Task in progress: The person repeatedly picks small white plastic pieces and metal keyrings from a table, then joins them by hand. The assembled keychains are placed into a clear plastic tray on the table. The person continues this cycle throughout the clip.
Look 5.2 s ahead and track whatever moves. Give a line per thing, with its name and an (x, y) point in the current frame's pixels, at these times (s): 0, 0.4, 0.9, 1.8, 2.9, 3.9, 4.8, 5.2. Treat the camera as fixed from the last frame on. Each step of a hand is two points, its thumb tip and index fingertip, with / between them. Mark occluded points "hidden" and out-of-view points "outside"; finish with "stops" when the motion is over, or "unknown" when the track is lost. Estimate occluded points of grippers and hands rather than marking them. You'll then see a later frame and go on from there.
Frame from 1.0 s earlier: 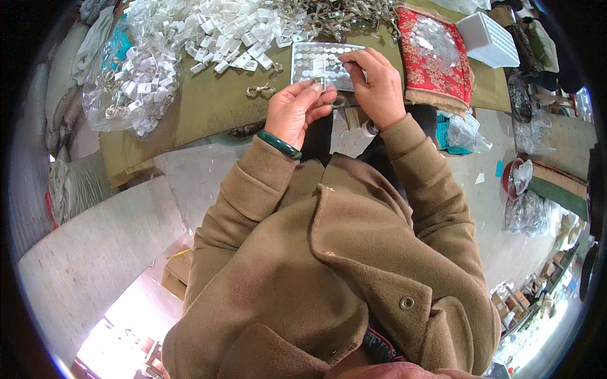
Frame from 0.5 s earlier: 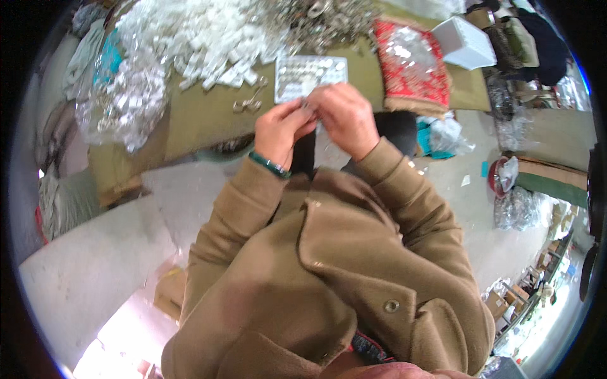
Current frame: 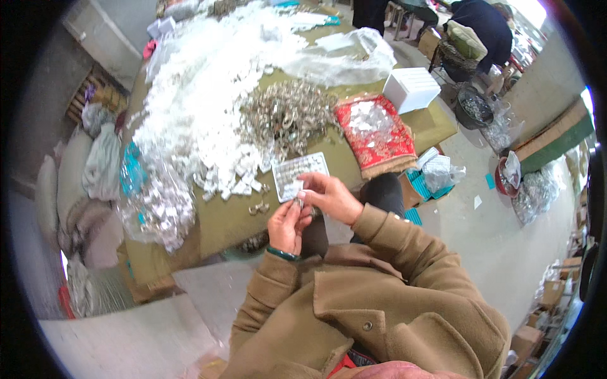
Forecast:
white plastic piece with metal keyring: (300, 196) (310, 209) (318, 202) (341, 196) (341, 200) (328, 194) (294, 222) (281, 233)
left hand: (296, 204)/(300, 197) (296, 202)/(304, 200) (305, 195)/(313, 196) (333, 187)/(344, 192) (334, 192)/(345, 193) (310, 189)/(321, 192) (273, 224)/(286, 234) (266, 225)/(281, 224)
right hand: (301, 197)/(301, 184) (306, 193)/(301, 205) (322, 197)/(309, 190) (390, 147)/(390, 143) (378, 138)/(378, 134) (327, 182)/(321, 179) (284, 216)/(276, 213) (310, 148)/(304, 138)

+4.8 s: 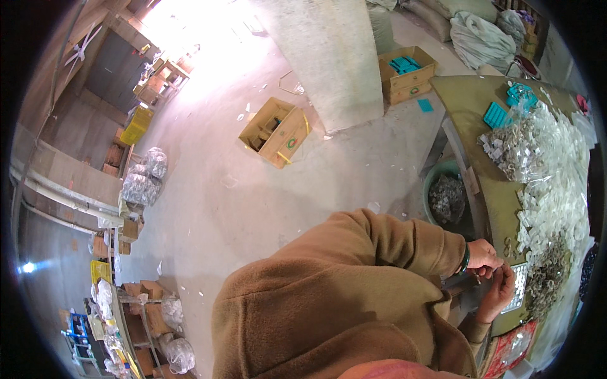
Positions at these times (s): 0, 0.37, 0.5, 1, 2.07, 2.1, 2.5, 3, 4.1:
white plastic piece with metal keyring: (495, 280) (491, 268) (494, 267) hidden (481, 237) (480, 238) (485, 230) (463, 238) hidden
metal keyring with clasp: (507, 248) (507, 248) (507, 248) (507, 248) (507, 248) (507, 248) (497, 244) (477, 237) hidden
left hand: (501, 262)/(490, 272) (504, 257)/(498, 269) (503, 258)/(497, 270) (505, 253)/(502, 262) (493, 223)/(493, 233) (493, 224)/(492, 234) (494, 237)/(495, 238) (479, 227)/(475, 229) (543, 70)/(550, 72)
right hand: (501, 272)/(503, 264) (530, 299)/(536, 294) (533, 308)/(539, 305) (528, 306)/(539, 297) (521, 250)/(520, 255) (521, 251)/(520, 255) (497, 247)/(499, 247) (485, 242)/(488, 233) (496, 228)/(498, 217)

